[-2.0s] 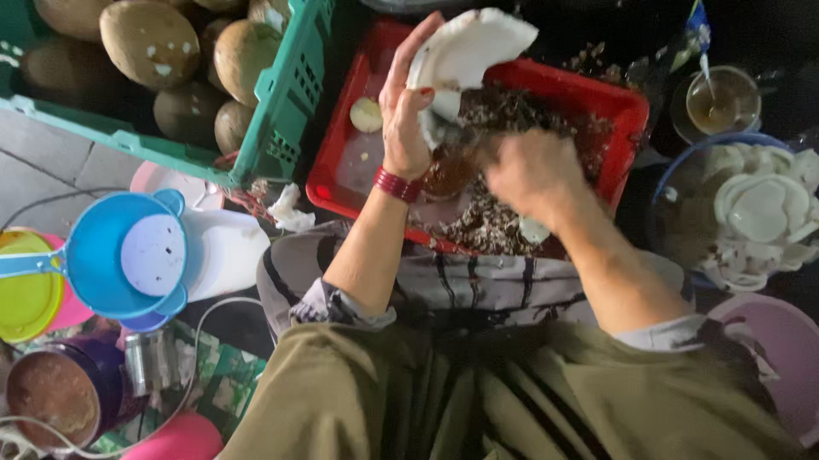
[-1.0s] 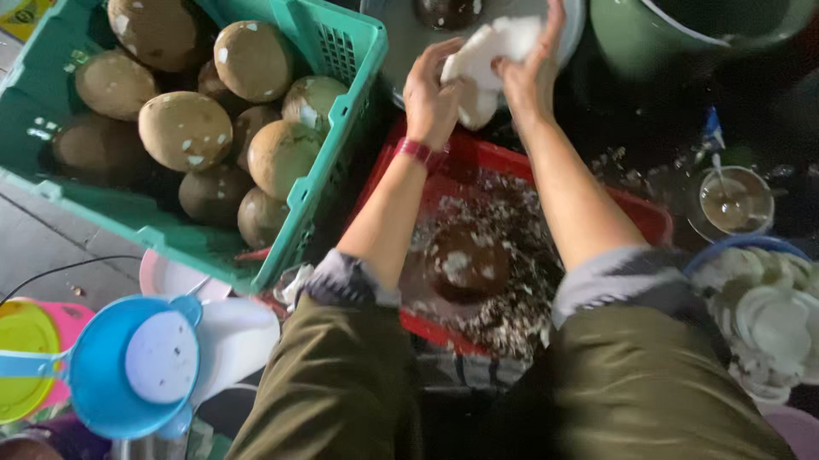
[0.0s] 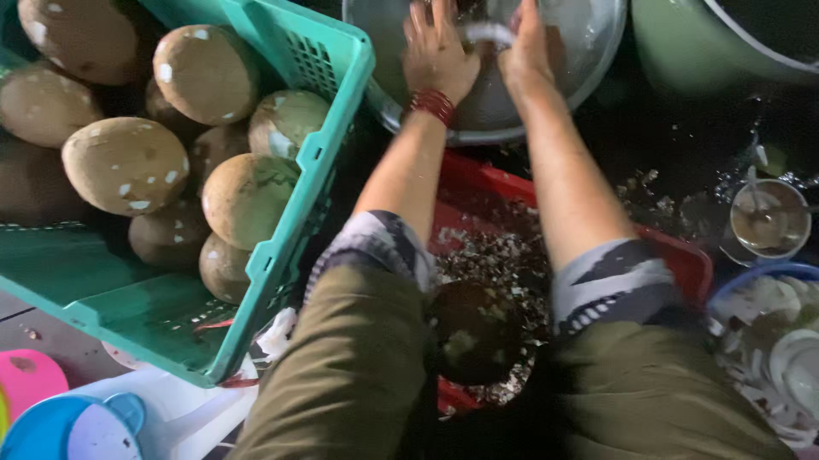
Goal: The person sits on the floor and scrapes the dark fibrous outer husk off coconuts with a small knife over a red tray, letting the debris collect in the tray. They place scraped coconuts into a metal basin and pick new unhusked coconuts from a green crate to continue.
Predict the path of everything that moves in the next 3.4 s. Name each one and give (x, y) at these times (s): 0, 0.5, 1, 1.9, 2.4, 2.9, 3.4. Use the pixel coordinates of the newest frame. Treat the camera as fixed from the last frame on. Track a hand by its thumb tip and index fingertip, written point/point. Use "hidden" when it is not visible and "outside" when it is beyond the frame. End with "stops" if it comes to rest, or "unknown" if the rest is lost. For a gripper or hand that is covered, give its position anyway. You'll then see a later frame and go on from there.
large white coconut flesh piece: (486, 34) outside outside (746, 435) outside outside hidden
dark brown coconut: (459, 6) outside (491, 58) (395, 158) (371, 239) (368, 275) (350, 317)
left hand: (475, 32)/outside outside (508, 96)/(465, 15) (319, 118)/(360, 84) (382, 212)/(330, 183) (411, 231)/(364, 194) (456, 253)/(431, 208)
right hand: outside/(499, 5) outside (556, 6)/outside outside (539, 263)/(539, 228) (615, 257)/(612, 249) (597, 268)/(594, 256)

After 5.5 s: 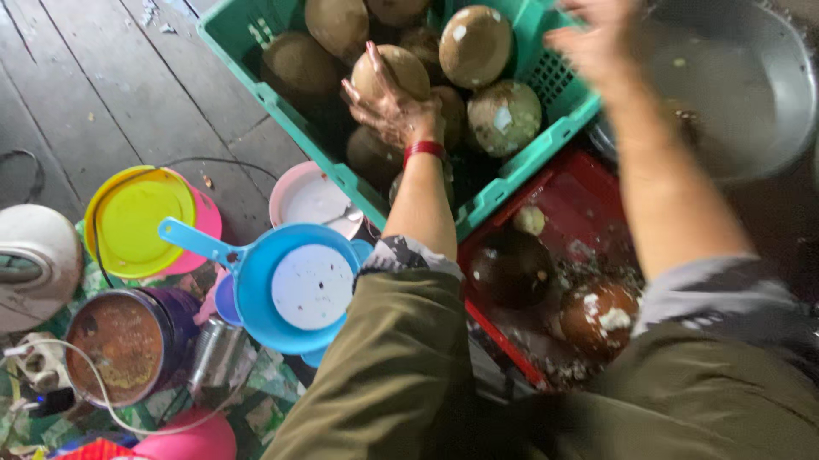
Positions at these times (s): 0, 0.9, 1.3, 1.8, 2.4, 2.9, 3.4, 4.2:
tan coconut with white chips: (475, 46) (737, 77) (656, 49) stops
large oval tan coconut: (390, 79) (507, 30) (582, 75) (711, 125) (669, 109) stops
pale coconut with white patch: (504, 118) (504, 118) (504, 118) (504, 118) (504, 118) (506, 112) (566, 34) (631, 78)
round tan coconut: (444, 115) (444, 115) (444, 115) (444, 114) (444, 113) (451, 112) (460, 47) (486, 62)
left hand: (436, 100)/(368, 44) (499, 66)/(446, 11) (573, 135)/(545, 26) (452, 57)/(424, 34) (433, 107)/(443, 58) (459, 126)/(439, 66) (469, 55)/(424, 31) (493, 72)/(457, 35)
right hand: (538, 45)/outside (697, 85)/(789, 37) (642, 100)/(684, 39) (715, 126)/(756, 86) (499, 135)/(465, 67) (506, 140)/(486, 72) (566, 79)/outside (601, 124)/(662, 6)

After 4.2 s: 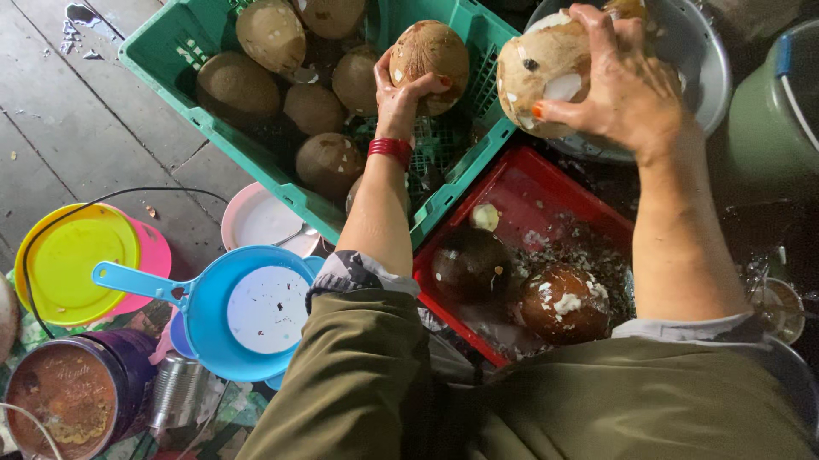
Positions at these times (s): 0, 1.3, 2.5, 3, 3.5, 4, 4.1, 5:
small knife: hidden hidden hidden hidden hidden (613, 301) (613, 301) (642, 309)
pale coconut with white patch: (553, 77) (653, 111) hidden hidden hidden hidden hidden hidden
round tan coconut: (429, 66) (409, 78) (472, 56) (599, 68) (673, 105) (673, 105) (673, 105) hidden
left hand: (436, 76)/(398, 42) (428, 72)/(371, 62) (451, 99)/(441, 20) (416, 51)/(422, 25) (400, 48)/(400, 43) (396, 46)/(394, 36) (402, 43)/(397, 23) (527, 300)/(551, 228)
right hand: (541, 118)/(581, 5) (665, 107)/(703, 64) (581, 73)/(589, 61) (606, 69)/(634, 24) (654, 114)/(701, 104) (658, 274)/(663, 252) (665, 295)/(663, 278) (589, 329)/(595, 296)

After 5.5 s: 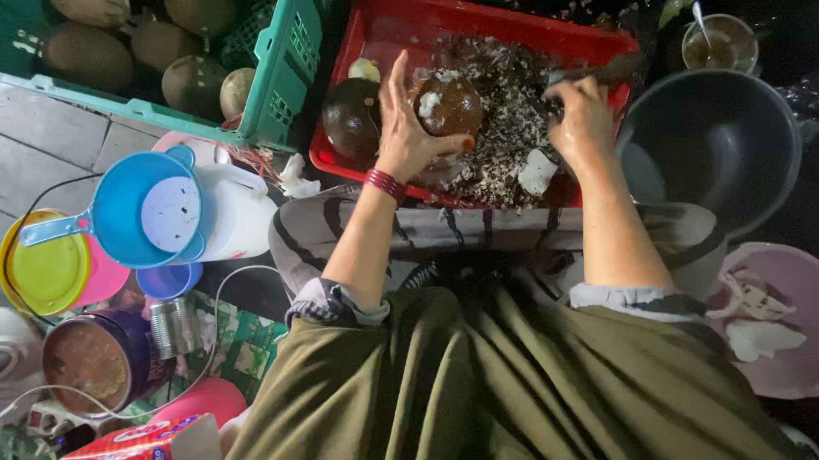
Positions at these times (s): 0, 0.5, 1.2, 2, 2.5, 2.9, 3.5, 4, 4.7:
small knife: (586, 74) (586, 74) (586, 74) (586, 74) (586, 74) (586, 74) (586, 74) (581, 71) (537, 106)
small white coconut flesh piece: (537, 172) (537, 172) (537, 172) (536, 172) (530, 105) (441, 116) (454, 116) stops
left hand: (471, 140)/(412, 55) (452, 95)/(436, 71) (438, 138)/(440, 99) (409, 81)/(387, 46) (467, 155)/(432, 74) (466, 169)/(422, 84) (475, 146)/(442, 89) (472, 150)/(441, 87) (474, 153)/(438, 93)
right hand: (557, 118)/(552, 94) (556, 120)/(559, 97) (562, 119)/(564, 93) (548, 166)/(555, 154) (546, 105)/(554, 88) (478, 139)/(450, 129) (591, 102)/(582, 98) (582, 95)/(566, 69) (536, 110)/(542, 113)

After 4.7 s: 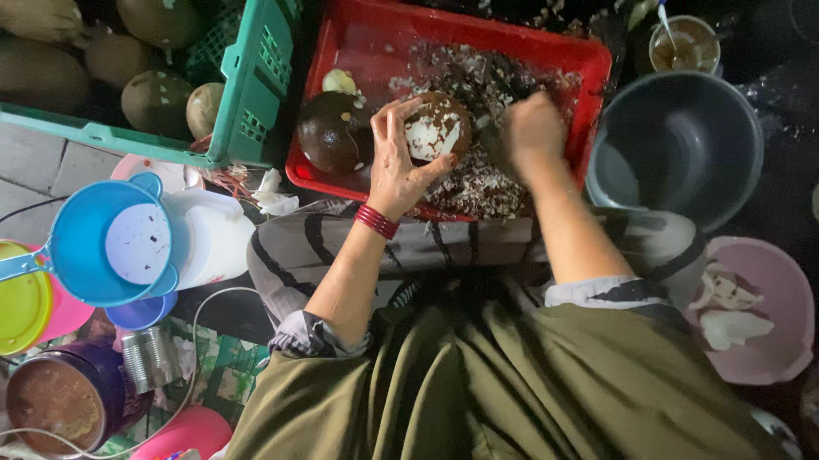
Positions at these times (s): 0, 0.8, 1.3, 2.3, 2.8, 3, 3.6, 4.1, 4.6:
small knife: (514, 118) (529, 47) (454, 102) (452, 83) (448, 79) (413, 93) (437, 97) (456, 84) (457, 87)
small white coconut flesh piece: (431, 134) (437, 129) (439, 127) (447, 132) (445, 134) (433, 134) (439, 130) stops
left hand: (454, 161)/(415, 102) (454, 160)/(426, 93) (467, 152)/(435, 94) (460, 163)/(440, 102) (461, 162)/(442, 103) (460, 158)/(445, 101) (457, 158)/(438, 96) (466, 149)/(428, 95) (460, 149)/(428, 101)
right hand: (512, 114)/(519, 116) (540, 68)/(552, 73) (471, 115)/(467, 98) (465, 109)/(466, 109) (463, 119)/(467, 109) (458, 118)/(452, 97) (457, 110)/(455, 96) (462, 110)/(457, 103) (458, 107)/(462, 99)

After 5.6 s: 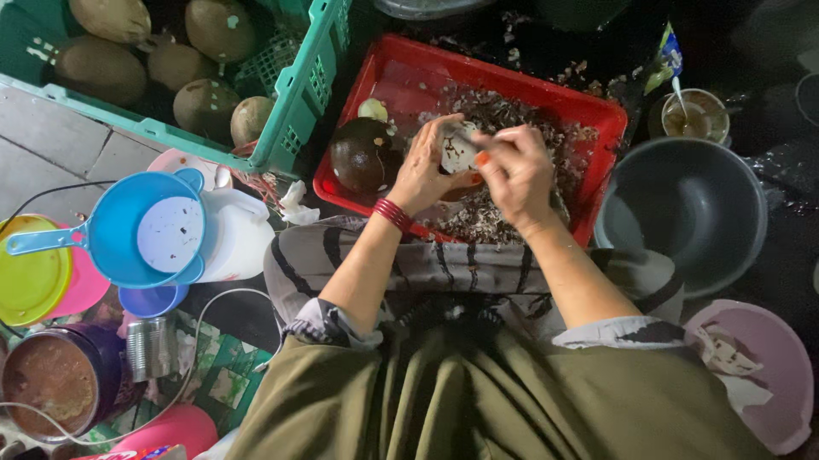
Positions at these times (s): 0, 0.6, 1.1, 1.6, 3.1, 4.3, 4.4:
small knife: (473, 137) (476, 128) (495, 129) hidden hidden (527, 134) (527, 134)
reddish-brown wet coconut: (459, 156) (458, 159) (461, 157) (457, 174) (457, 174) (452, 157) (452, 157)
small white coconut flesh piece: (458, 151) (459, 156) (463, 151) (459, 143) (452, 15) hidden hidden
left hand: (476, 177)/(458, 117) (469, 185)/(455, 121) (482, 181)/(446, 127) (477, 166)/(443, 121) (418, 31)/(403, 14) (427, 131)/(417, 109) (445, 136)/(425, 105)
right hand: (482, 152)/(477, 139) (474, 150)/(467, 131) (483, 146)/(484, 138) (505, 152)/(494, 116) (441, 7)/outside (797, 202)/(809, 178) (720, 143)/(716, 124)

